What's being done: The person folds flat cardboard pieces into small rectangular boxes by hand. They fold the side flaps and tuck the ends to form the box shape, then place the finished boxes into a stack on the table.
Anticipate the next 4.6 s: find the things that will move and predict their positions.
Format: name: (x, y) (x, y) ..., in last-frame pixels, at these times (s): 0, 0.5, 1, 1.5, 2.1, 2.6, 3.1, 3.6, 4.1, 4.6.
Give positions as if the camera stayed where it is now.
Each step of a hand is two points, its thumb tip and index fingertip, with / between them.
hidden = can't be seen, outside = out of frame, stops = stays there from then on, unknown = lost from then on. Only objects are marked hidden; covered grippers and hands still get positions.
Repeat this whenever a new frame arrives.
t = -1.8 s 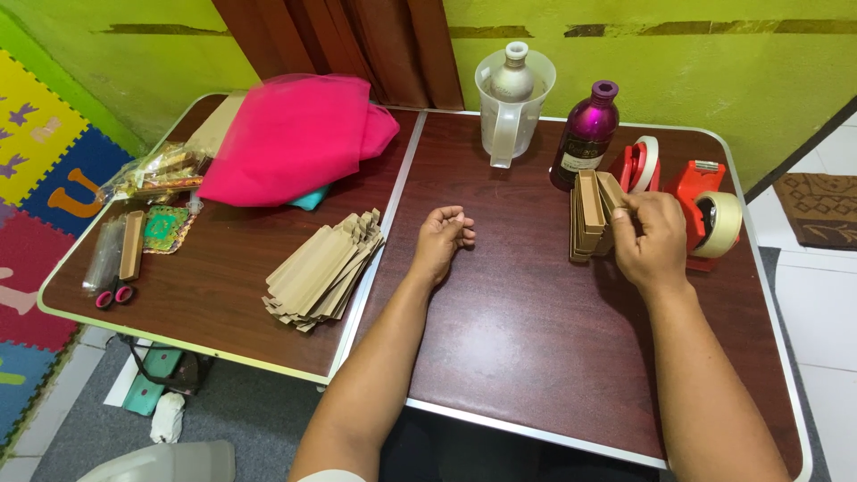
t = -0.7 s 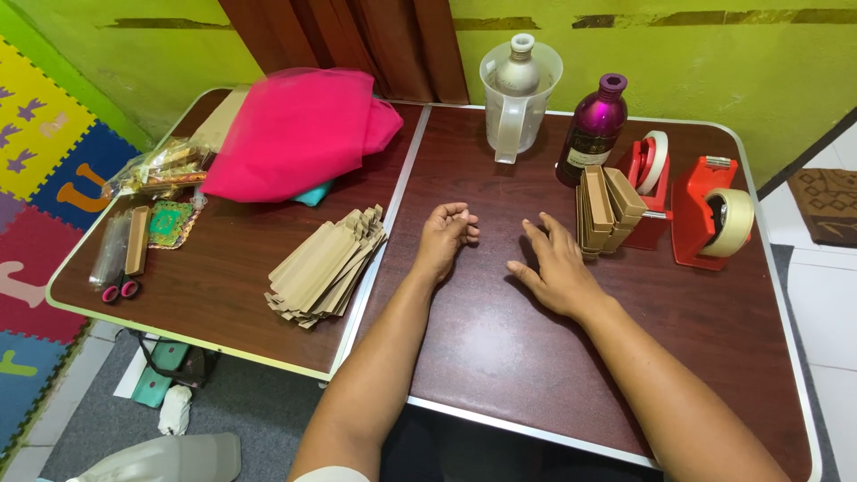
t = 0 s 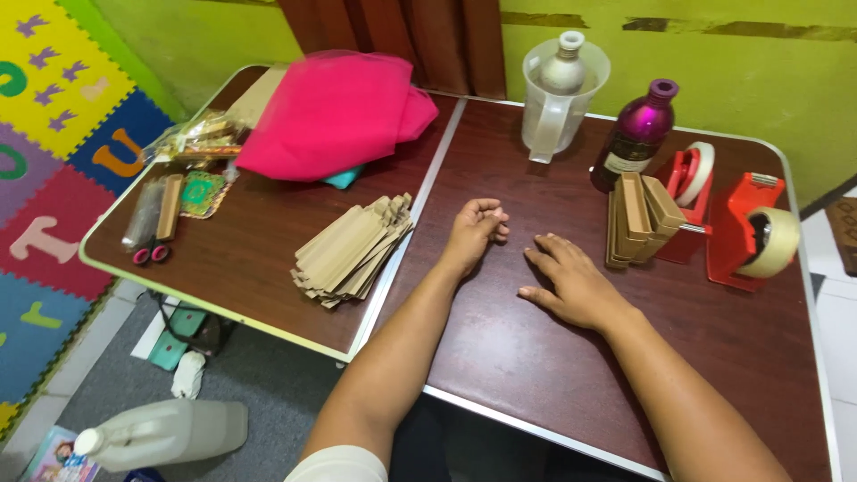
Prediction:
brown cardboard box blank: (333, 237) (333, 237) (333, 237) (333, 237) (321, 234) (305, 219) (547, 190) (538, 209) (532, 232) (534, 226)
left hand: (499, 211)/(497, 202) (514, 229)/(515, 216) (389, 259)/(361, 230) (356, 255)/(328, 244) (329, 251)/(329, 255) (298, 260)/(300, 251) (511, 208)/(519, 201) (506, 215)/(511, 216) (503, 220)/(520, 206) (500, 206)/(521, 206)
right hand: (519, 292)/(525, 253) (521, 291)/(524, 254) (522, 288)/(523, 254) (524, 287)/(526, 254) (523, 287)/(525, 253) (528, 287)/(530, 252) (583, 245)/(556, 252) (578, 236)/(570, 224) (553, 252)/(560, 229) (561, 244)/(568, 224)

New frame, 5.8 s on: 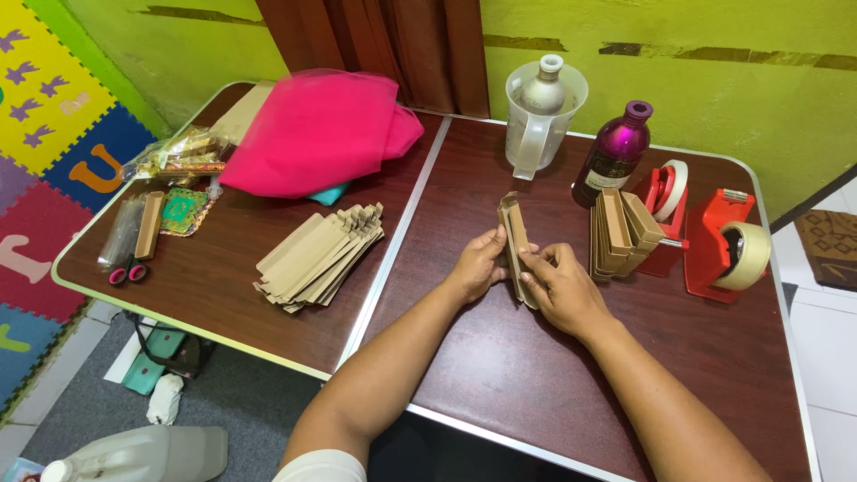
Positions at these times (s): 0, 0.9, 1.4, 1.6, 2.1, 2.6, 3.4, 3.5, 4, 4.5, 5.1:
brown cardboard box blank: (517, 249) (508, 249) (509, 251) (509, 251) (518, 255) (514, 258) (528, 275) (529, 275) (527, 275) (523, 267) (521, 268)
left hand: (504, 223)/(523, 231) (508, 238)/(513, 229) (519, 242)/(516, 236) (517, 238)/(515, 234) (529, 243)/(523, 236) (512, 228)/(512, 233) (516, 234)/(518, 239) (517, 234)/(518, 239) (502, 223)/(505, 226) (504, 235)/(504, 235) (511, 236)/(507, 235)
right hand: (527, 279)/(521, 258) (523, 283)/(516, 258) (522, 287)/(517, 261) (520, 288)/(513, 263) (518, 283)/(525, 286) (520, 286)/(531, 292) (514, 288)/(528, 291) (517, 285)/(529, 288) (517, 287)/(529, 288) (521, 283)/(527, 276) (520, 286)/(524, 280)

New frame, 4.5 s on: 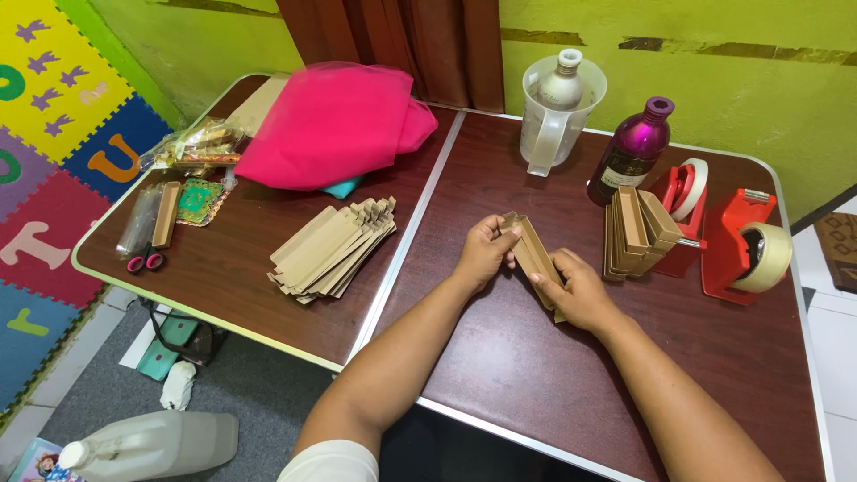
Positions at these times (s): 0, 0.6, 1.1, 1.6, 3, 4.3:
left hand: (517, 230)/(517, 230) (524, 231)/(520, 230) (536, 244)/(529, 244) (530, 233)/(522, 235) (526, 223)/(533, 250) (534, 236)/(533, 228)
right hand: (534, 278)/(539, 272) (532, 281)/(536, 275) (542, 273)/(546, 289) (546, 271)/(551, 287) (538, 277)/(543, 287) (548, 261)/(543, 266)

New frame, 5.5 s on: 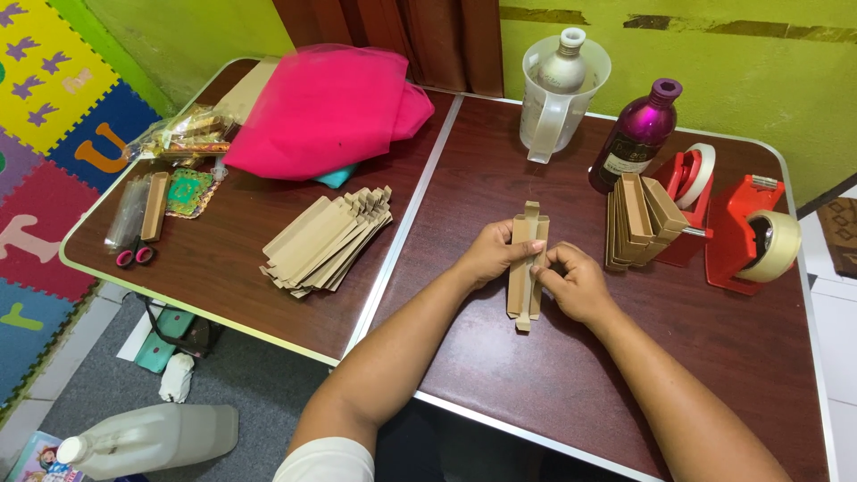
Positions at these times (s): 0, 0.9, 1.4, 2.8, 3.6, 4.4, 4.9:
brown cardboard box blank: (526, 268) (533, 280) (542, 287) (522, 248) (520, 242) (522, 235) (522, 233)
left hand: (546, 243)/(540, 237) (538, 230)/(532, 227) (550, 246)/(543, 238) (523, 223)/(510, 214) (517, 215)/(503, 210) (515, 208)/(498, 191) (533, 231)/(525, 216)
right hand: (534, 271)/(545, 273) (535, 268)/(545, 275) (540, 262)/(544, 270) (538, 265)/(542, 260) (546, 258)/(545, 251) (554, 250)/(550, 252) (544, 253)/(549, 245)

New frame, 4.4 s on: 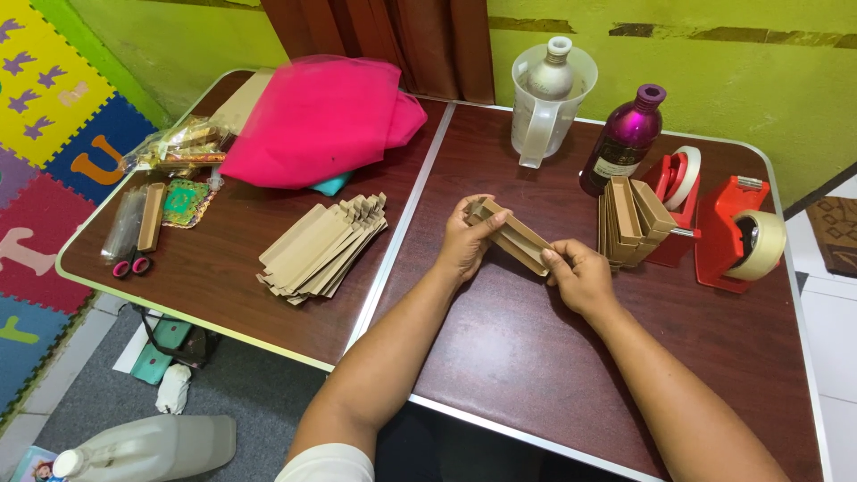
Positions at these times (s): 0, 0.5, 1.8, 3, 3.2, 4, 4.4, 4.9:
brown cardboard box blank: (516, 238) (516, 237) (517, 245) (516, 248) (517, 248) (524, 246) (527, 251) (532, 253)
left hand: (508, 212)/(491, 196) (526, 234)/(518, 220) (532, 238)/(527, 229) (531, 244)/(527, 231) (533, 248)/(528, 237) (534, 233)/(529, 240) (531, 238)/(529, 250) (539, 245)/(533, 252)

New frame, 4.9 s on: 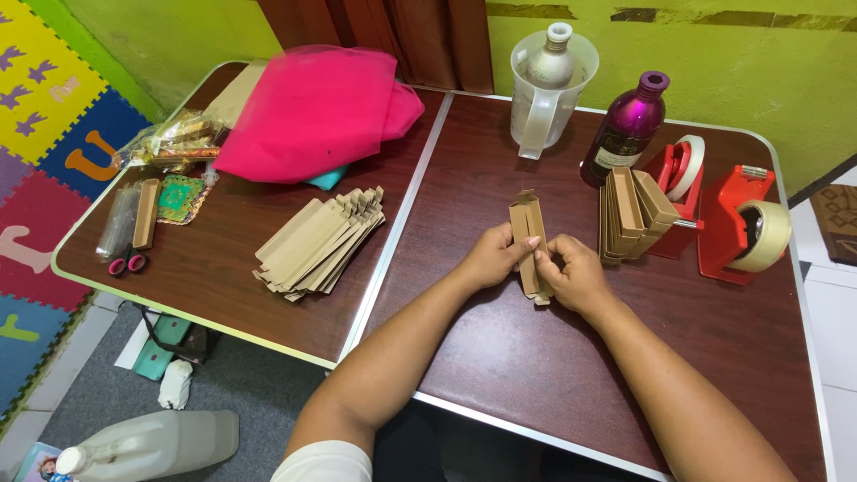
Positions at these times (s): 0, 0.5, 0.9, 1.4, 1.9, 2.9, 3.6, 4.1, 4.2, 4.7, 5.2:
brown cardboard box blank: (532, 246) (531, 243) (531, 241) (523, 233) (523, 235) (519, 237) (520, 234) (520, 234) stops
left hand: (539, 238)/(532, 245) (539, 237)/(533, 245) (536, 234)/(532, 244) (529, 227)/(526, 236) (522, 221)/(526, 234) (513, 204)/(517, 224) (524, 223)/(521, 231) (523, 221)/(521, 228) (524, 223)/(521, 228) (527, 226)/(523, 229) (521, 232)/(522, 228)
right hand: (538, 255)/(546, 259) (540, 255)/(547, 261) (539, 255)/(546, 259) (537, 258)/(537, 248) (536, 259)/(537, 249) (533, 261)/(532, 249) stops

